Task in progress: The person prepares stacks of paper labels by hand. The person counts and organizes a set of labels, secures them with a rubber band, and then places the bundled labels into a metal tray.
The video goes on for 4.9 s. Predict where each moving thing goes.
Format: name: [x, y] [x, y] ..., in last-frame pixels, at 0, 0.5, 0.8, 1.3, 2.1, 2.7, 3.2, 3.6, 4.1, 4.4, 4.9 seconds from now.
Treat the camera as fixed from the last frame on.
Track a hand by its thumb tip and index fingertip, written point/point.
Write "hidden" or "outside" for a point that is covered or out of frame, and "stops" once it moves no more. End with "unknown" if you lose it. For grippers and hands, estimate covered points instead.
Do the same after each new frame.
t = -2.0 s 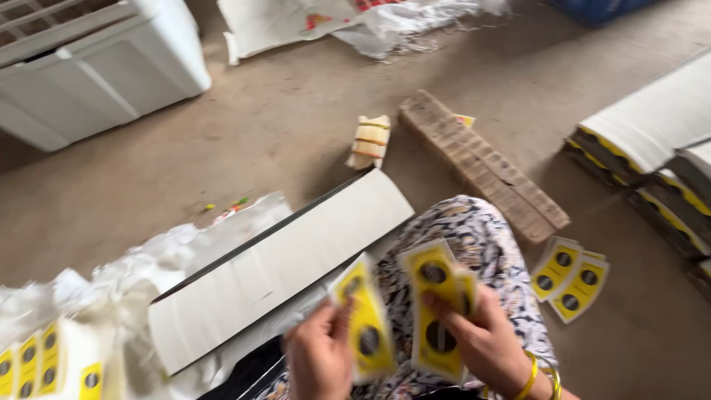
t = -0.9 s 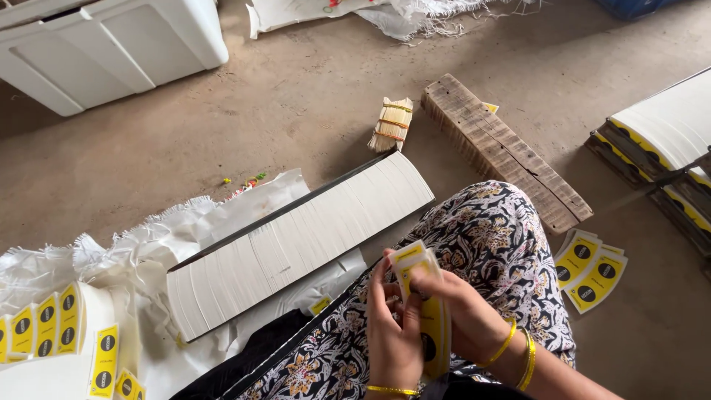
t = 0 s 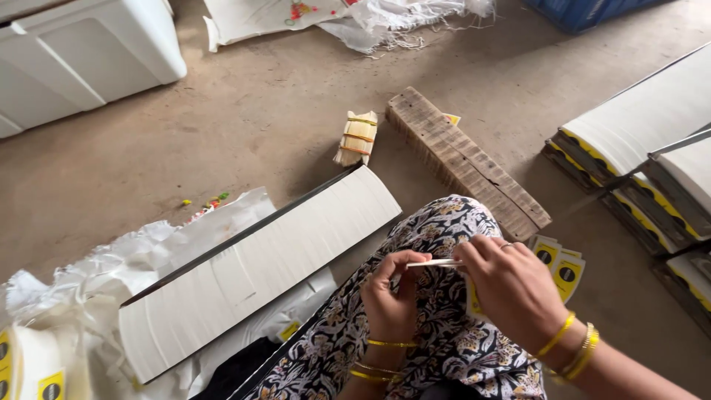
stack of yellow paper labels: [447, 264] [446, 252] [446, 253] [450, 260] [479, 264] [453, 265] [456, 264] [480, 274] [442, 166] [411, 132] [396, 175]
left hand: [420, 264]/[423, 259] [436, 254]/[428, 248] [401, 248]/[397, 237] [421, 282]/[399, 241] [455, 270]/[460, 236] [440, 268]/[444, 255] [452, 276]/[439, 240] [435, 252]/[446, 243] [410, 151]/[425, 139] [383, 109]/[393, 98] [395, 160]/[357, 139]
right hand: [464, 273]/[460, 257] [480, 254]/[467, 236] [473, 264]/[467, 246] [472, 276]/[459, 254] [579, 242]/[518, 221] [472, 275]/[466, 260] [480, 280]/[467, 256] [557, 246]/[562, 257] [455, 158]/[448, 135] [415, 114]/[410, 96] [403, 161]/[402, 161]

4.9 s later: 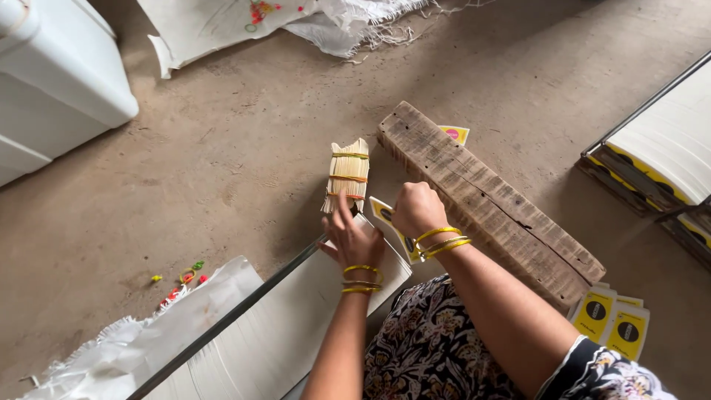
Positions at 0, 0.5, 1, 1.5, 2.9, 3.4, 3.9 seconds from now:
stack of yellow paper labels: [394, 228] [381, 238] stops
left hand: [392, 213]/[341, 189] [379, 218]/[316, 203] [379, 227]/[321, 203] [378, 227]/[319, 204] [371, 235]/[316, 205] [374, 226]/[318, 203] [364, 235]/[315, 201]
right hand: [401, 211]/[399, 209] [384, 224]/[381, 220] [375, 221]/[376, 217] [378, 225]/[372, 223] [390, 246]/[397, 245] [367, 225]/[369, 222] [394, 251]/[398, 249]

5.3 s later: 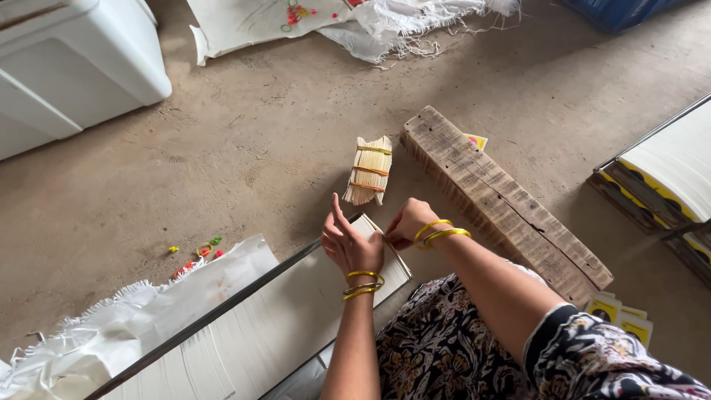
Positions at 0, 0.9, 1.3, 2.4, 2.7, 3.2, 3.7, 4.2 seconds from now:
rubber-banded cream paper bundle: [369, 171] [369, 171] [369, 171] [304, 169] [363, 201] [385, 234] [360, 209] [388, 224]
left hand: [376, 236]/[331, 196] [365, 248]/[344, 216] [262, 324]/[256, 307] [313, 171]/[285, 141] [377, 227]/[373, 198] [387, 263]/[373, 235] [374, 227]/[365, 192] [402, 243]/[398, 208]
right hand: [388, 237]/[391, 235] [400, 249]/[405, 248] [408, 150]/[409, 162] [514, 120]/[504, 122] [497, 134]/[486, 134] [503, 134]/[492, 133] [501, 128]/[491, 129] [497, 127]/[487, 127]

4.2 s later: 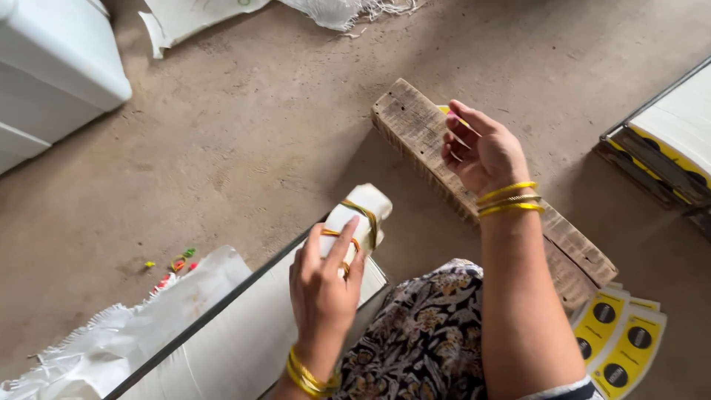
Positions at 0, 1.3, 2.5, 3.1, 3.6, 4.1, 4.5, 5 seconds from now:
rubber-banded cream paper bundle: [352, 228] [266, 205] stops
stack of yellow paper labels: hidden [605, 335] [599, 338] outside outside outside outside outside
right hand: [467, 108]/[457, 108] [596, 356]/[638, 290] [606, 335]/[637, 307] outside/[458, 388] outside outside outside outside

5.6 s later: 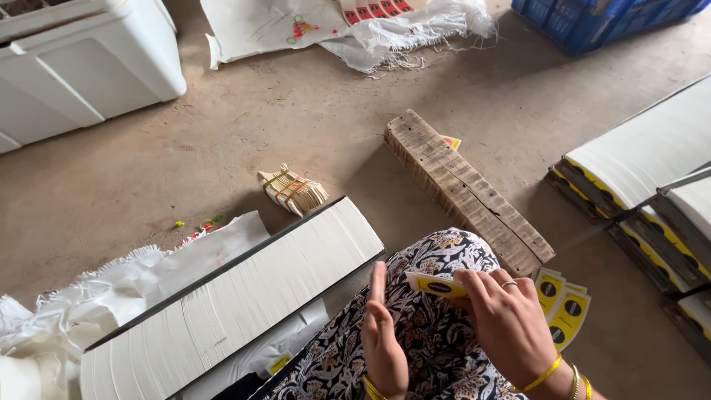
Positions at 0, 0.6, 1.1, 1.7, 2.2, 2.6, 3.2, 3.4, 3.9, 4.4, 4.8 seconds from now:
stack of yellow paper labels: [442, 287] [448, 286] [486, 306] [452, 289] [459, 296] [460, 299] [472, 304] [457, 292] [391, 214] [382, 199] [366, 209]
left hand: [379, 310]/[391, 266] [425, 298]/[390, 250] [450, 299]/[468, 267] [419, 291]/[411, 258] [411, 296]/[412, 250] [430, 303]/[427, 257] [439, 289]/[451, 286] [424, 274]/[435, 271] [360, 187]/[365, 182] [361, 203]/[330, 174] [371, 200]/[318, 173]
right hand: [467, 300]/[458, 276] [462, 297]/[459, 278] [599, 302]/[535, 274] [468, 305]/[466, 283] [469, 312]/[468, 282] [472, 314]/[469, 285] [495, 314]/[497, 292] [467, 297]/[464, 273] [391, 196]/[387, 180] [384, 188]/[385, 184] [368, 196]/[368, 194]

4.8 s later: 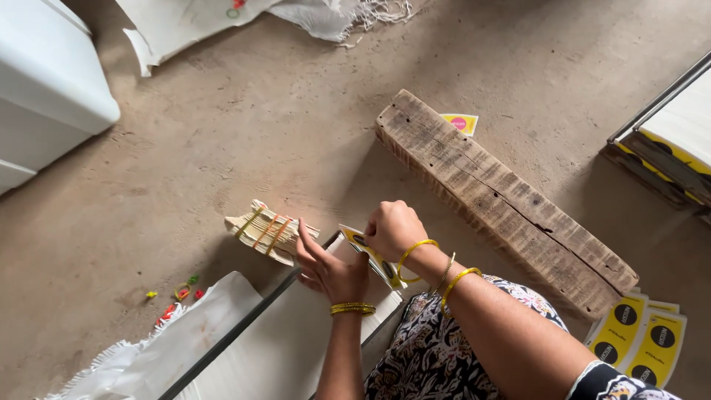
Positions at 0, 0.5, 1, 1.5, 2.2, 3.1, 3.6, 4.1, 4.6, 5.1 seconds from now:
stack of yellow paper labels: [371, 254] [372, 261] [374, 256] [380, 256] [377, 260] [373, 254] [387, 256] [382, 255] [376, 256] [375, 257]
left hand: [375, 243]/[299, 222] [371, 249]/[296, 228] [367, 258]/[295, 227] [367, 260]/[295, 230] [365, 259]/[295, 227] [368, 254]/[296, 227] [373, 253]/[297, 223] [367, 244]/[289, 227] [368, 248]/[290, 230] [366, 260]/[291, 230]
right hand: [371, 236]/[369, 232] [368, 241]/[367, 238] [388, 261]/[392, 250] [395, 273]/[395, 260] [394, 286]/[392, 274] [399, 276]/[401, 270] [372, 260]/[387, 253] [364, 239]/[367, 229] [360, 240]/[361, 232] [387, 260]/[393, 250]

